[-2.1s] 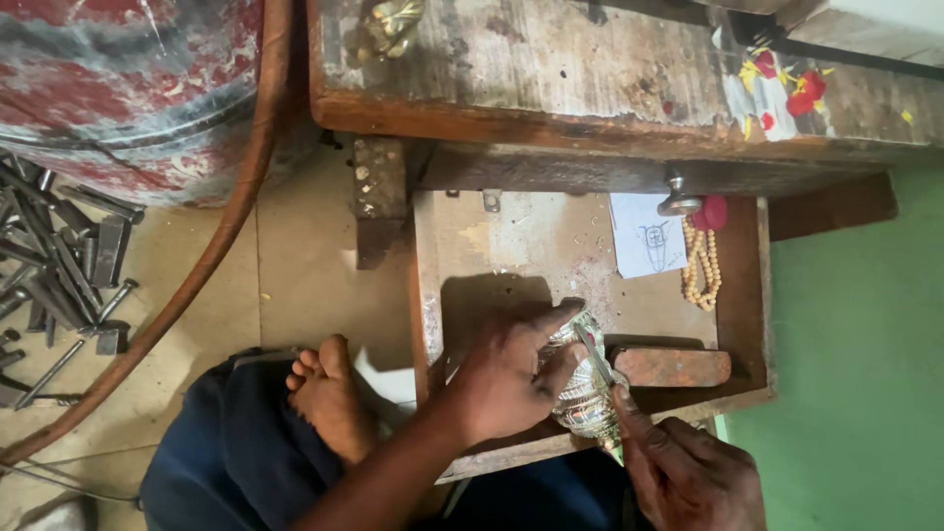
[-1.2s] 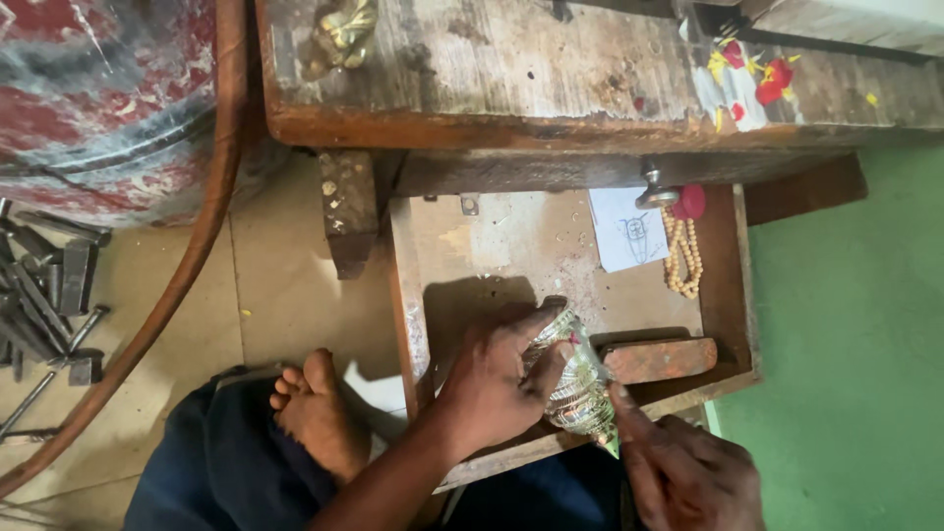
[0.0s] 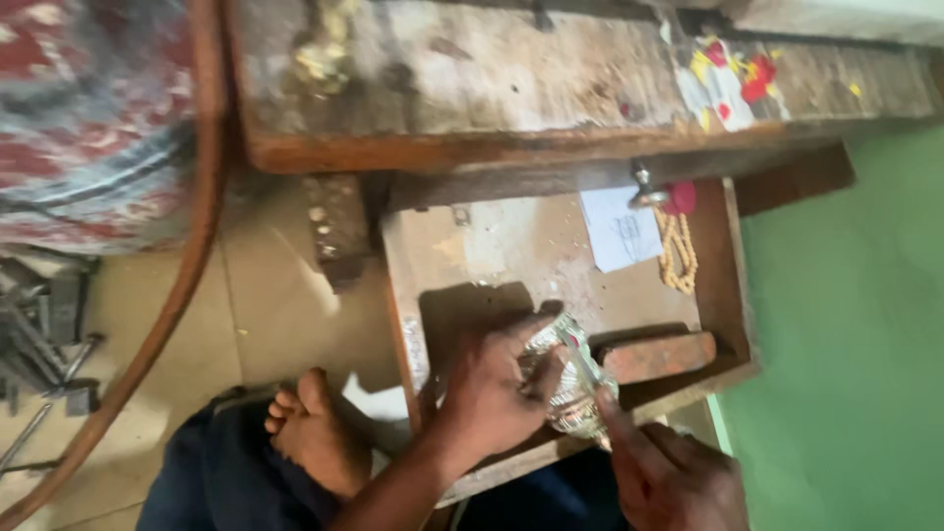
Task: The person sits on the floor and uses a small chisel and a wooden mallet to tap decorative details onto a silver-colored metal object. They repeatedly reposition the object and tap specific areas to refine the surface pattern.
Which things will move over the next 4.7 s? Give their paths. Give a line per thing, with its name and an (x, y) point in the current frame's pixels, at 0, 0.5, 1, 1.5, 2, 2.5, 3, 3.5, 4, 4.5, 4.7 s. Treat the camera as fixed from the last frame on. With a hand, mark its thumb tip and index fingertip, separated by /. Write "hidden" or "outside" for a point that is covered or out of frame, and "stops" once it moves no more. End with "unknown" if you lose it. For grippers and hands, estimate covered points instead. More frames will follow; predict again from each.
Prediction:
ornate silver crown with pink gem: (571, 383) (574, 379) (571, 381) (576, 381) (566, 377) (557, 376) (532, 358) (516, 358) (529, 362) (538, 368) (538, 367)
flat metal file: (584, 366) (617, 340) (579, 360) (657, 366) hidden hidden hidden (592, 428) (524, 368) (538, 373) (525, 368)
left hand: (561, 351)/(552, 314) (558, 350)/(550, 312) (561, 348)/(552, 312) (565, 351)/(554, 312) (542, 337)/(543, 323) (515, 335)/(516, 326) (505, 343)/(516, 337) (484, 355)/(486, 343) (496, 347)/(491, 344) (496, 354)/(489, 363) (493, 355)/(490, 363)
right hand: (614, 422)/(599, 380) (639, 414)/(633, 384) (622, 431)/(608, 385) (679, 427)/(684, 381) (625, 526)/(621, 486) unknown

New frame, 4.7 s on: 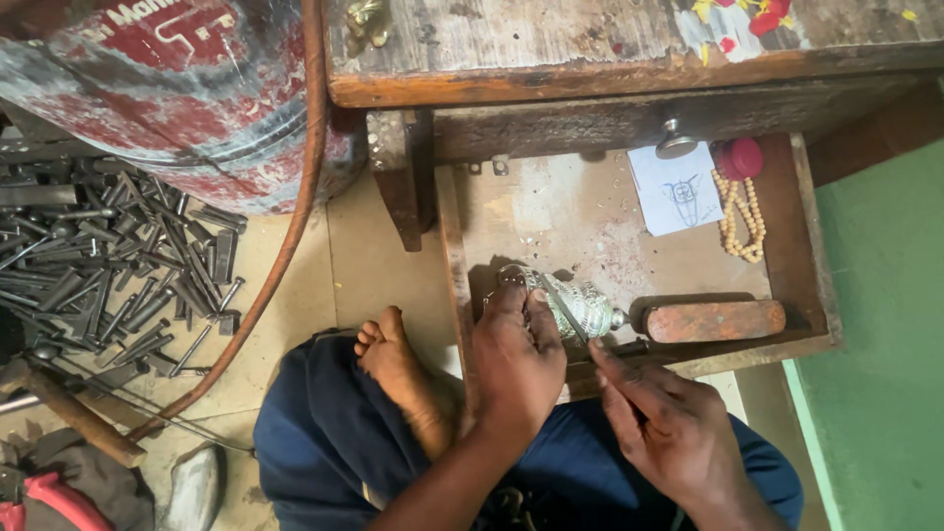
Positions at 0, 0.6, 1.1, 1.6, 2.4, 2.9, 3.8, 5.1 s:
ornate silver crown with pink gem: (577, 311) (575, 310) (577, 313) (571, 315) (659, 388) (667, 414) (647, 448) (584, 522)
flat metal file: (563, 310) (560, 313) (554, 306) (654, 350) hidden hidden hidden hidden
left hand: (534, 298)/(533, 306) (537, 298)/(537, 302) (540, 301)/(536, 305) (537, 302)/(533, 308) (603, 389)/(618, 383) (620, 424)/(629, 415) (593, 423)/(589, 372) outside/(542, 512)
right hand: (608, 385)/(598, 343) (598, 389)/(582, 341) (593, 379)/(577, 335) (681, 432)/(685, 397) (708, 465)/(765, 376) (691, 469)/(736, 394) (725, 462)/(704, 404) outside/(624, 416)

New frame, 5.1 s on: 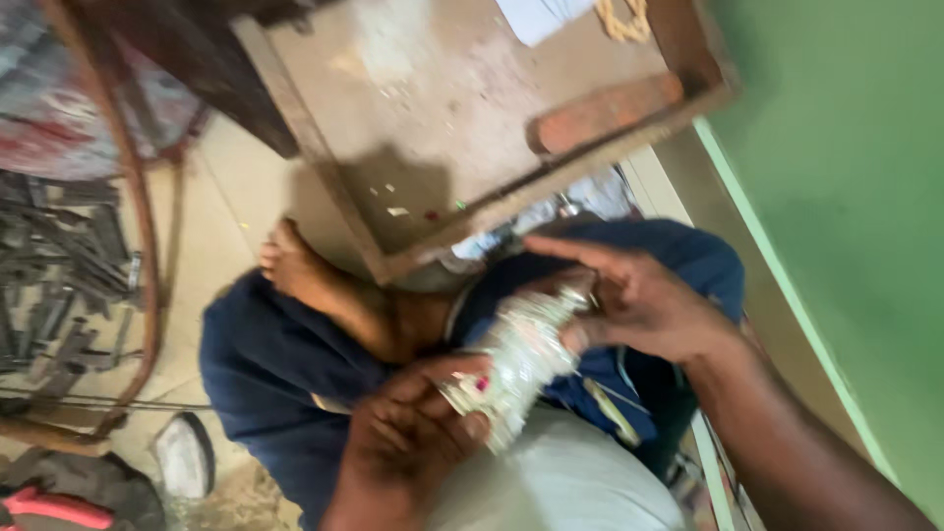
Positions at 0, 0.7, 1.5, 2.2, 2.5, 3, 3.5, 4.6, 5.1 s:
ornate silver crown with pink gem: (521, 354) (524, 343) (531, 326) stops
yellowish-brown stick tool: (611, 412) (610, 419) (601, 326) (597, 338) (609, 334) (579, 342) (669, 348) (616, 333) (660, 335)
left hand: (480, 419)/(482, 360) (515, 377)/(504, 329) (541, 354)/(534, 319) (554, 365)/(547, 326) (552, 367)/(542, 324) (551, 368)/(540, 325) (550, 369)/(540, 328) (547, 368)/(536, 324) (541, 366)/(531, 321)
right hand: (574, 345)/(538, 246) (623, 439)/(609, 395) (603, 338)/(646, 273) (600, 358)/(630, 304) (604, 348)/(631, 299) (608, 356)/(633, 312) (620, 363)/(654, 314) (624, 358)/(656, 312) (654, 348)/(706, 300)

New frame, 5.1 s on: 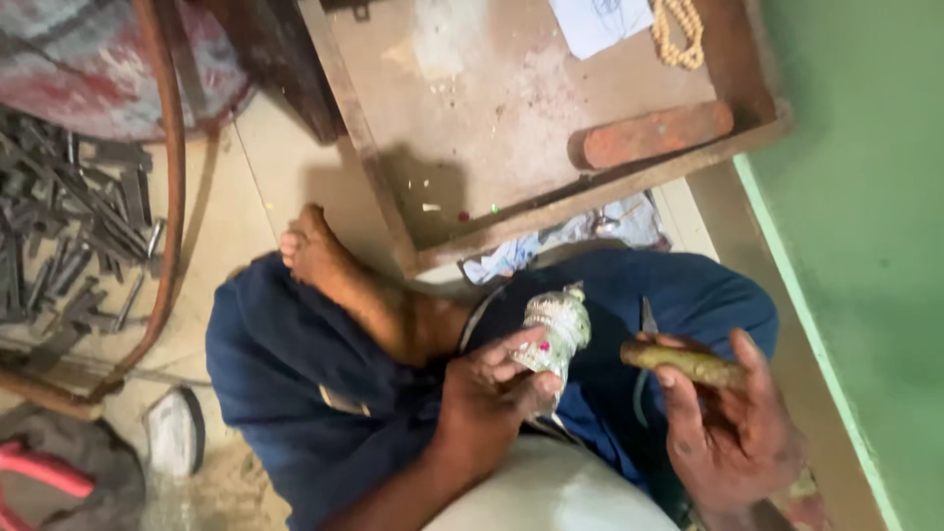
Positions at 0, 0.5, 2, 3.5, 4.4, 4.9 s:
ornate silver crown with pink gem: (552, 336) (561, 332) (592, 427) (609, 449) (627, 365) (675, 413)
yellowish-brown stick tool: (683, 364) (648, 416) hidden hidden hidden hidden
left hand: (552, 382)/(546, 335) (551, 397)/(558, 351) (544, 413)/(583, 365) (575, 432)/(595, 424) (591, 457)/(589, 406) outside/(651, 340)
right hand: (676, 377)/(738, 333) (636, 422)/(674, 360) (648, 460)/(625, 418) (674, 503)/(668, 453) (708, 356)/(688, 272) (732, 396)/(700, 283)

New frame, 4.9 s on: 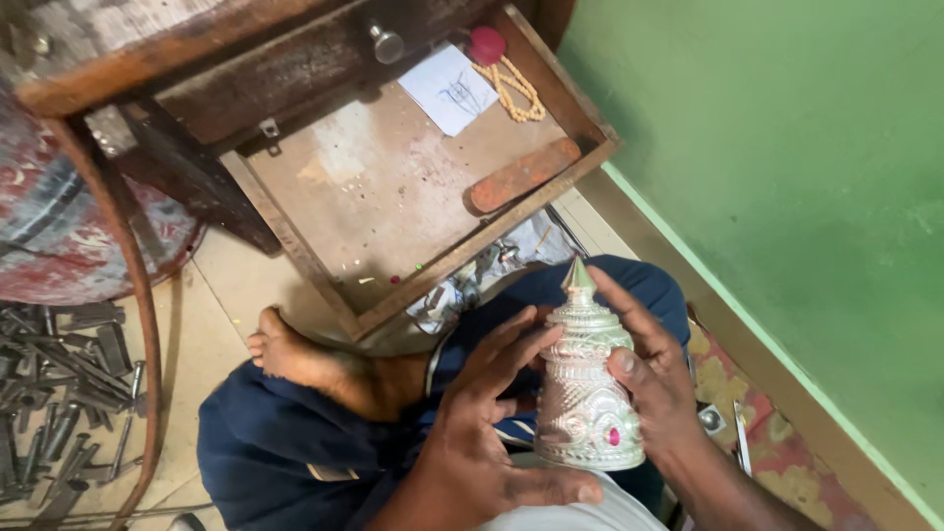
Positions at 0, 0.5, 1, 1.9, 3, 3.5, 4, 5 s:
ornate silver crown with pink gem: (586, 383) (581, 394) (572, 400) (526, 384) (520, 338) (416, 388) (463, 390) (484, 369)
left hand: (587, 502)/(547, 331) (586, 507)/(546, 340) (577, 515)/(531, 344) (538, 450)/(485, 346) (486, 377)/(481, 349) (376, 377)/(355, 354) (444, 405)/(437, 393) (490, 381)/(487, 386)
right hand: (618, 354)/(590, 278) (610, 379)/(589, 276) (599, 379)/(576, 288) (534, 371)/(540, 299) (550, 366)/(574, 301) (747, 320)/(749, 286) (694, 373)/(695, 366) (521, 353)/(515, 320)

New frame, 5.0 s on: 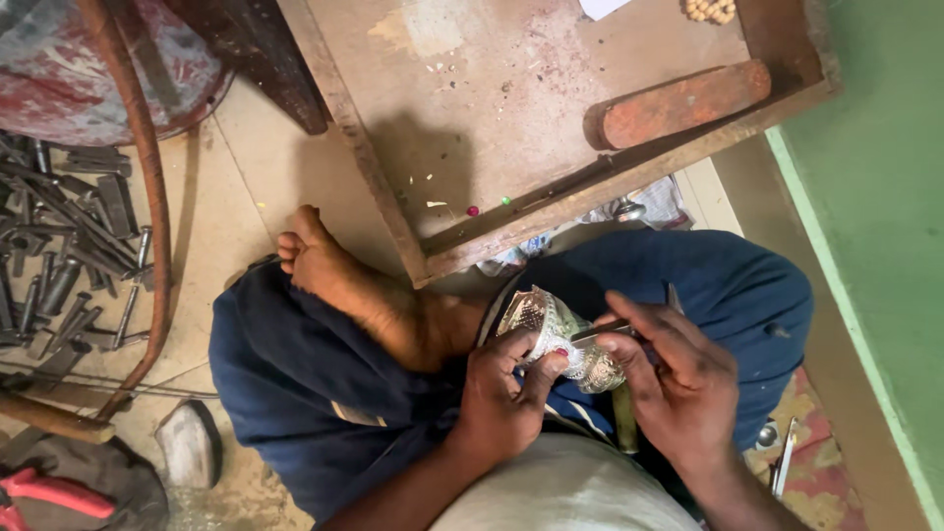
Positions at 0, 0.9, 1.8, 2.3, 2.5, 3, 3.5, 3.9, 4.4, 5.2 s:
small steel chisel: (599, 330) (586, 340) (607, 338) (596, 346) (597, 346) (591, 349) (628, 329) hidden hidden hidden
right hand: (614, 336)/(620, 295) (613, 344)/(603, 307) (614, 351)/(625, 326) (606, 354)/(613, 334) (609, 356)/(617, 336) (608, 358)/(617, 338) (638, 343)/(646, 299) (621, 359)/(583, 309) (611, 375)/(548, 325) (601, 390)/(539, 343)

